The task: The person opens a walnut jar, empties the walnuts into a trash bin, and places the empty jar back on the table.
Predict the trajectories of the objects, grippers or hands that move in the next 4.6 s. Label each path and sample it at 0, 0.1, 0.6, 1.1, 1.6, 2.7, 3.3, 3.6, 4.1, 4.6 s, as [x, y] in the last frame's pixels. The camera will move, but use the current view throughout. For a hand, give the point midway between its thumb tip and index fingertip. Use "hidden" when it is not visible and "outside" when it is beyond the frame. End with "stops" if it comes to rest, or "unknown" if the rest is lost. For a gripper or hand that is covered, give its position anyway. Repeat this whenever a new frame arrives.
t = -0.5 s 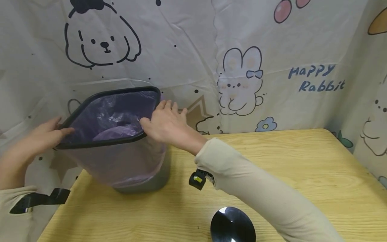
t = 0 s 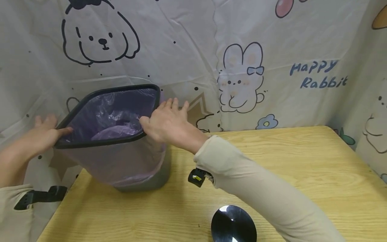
gray trash bin with purple liner: [119, 143] [120, 143] [135, 142] [155, 140] [177, 139] [212, 136] [223, 132] stops
right hand: [157, 108] [158, 108] [174, 106] [195, 107] [217, 106] [258, 100] [274, 94] [277, 94] [267, 94] [268, 100]

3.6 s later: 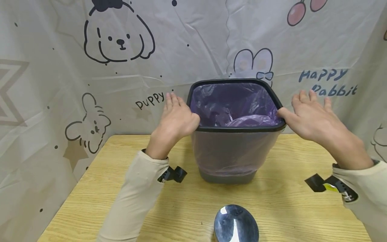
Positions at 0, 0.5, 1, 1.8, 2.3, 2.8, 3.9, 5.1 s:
left hand: [184, 103] [185, 103] [186, 108] [192, 174] [209, 206] [214, 216] [234, 222] [235, 215]
right hand: [285, 99] [276, 99] [277, 105] [273, 144] [255, 190] [254, 212] [236, 226] [231, 217]

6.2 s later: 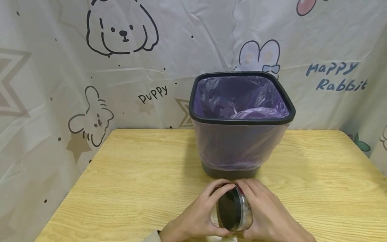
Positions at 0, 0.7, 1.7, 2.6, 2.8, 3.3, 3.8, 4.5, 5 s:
left hand: [232, 205] [229, 208] [226, 210] [228, 207] [229, 208] [229, 210] stops
right hand: [235, 203] [233, 206] [229, 210] stops

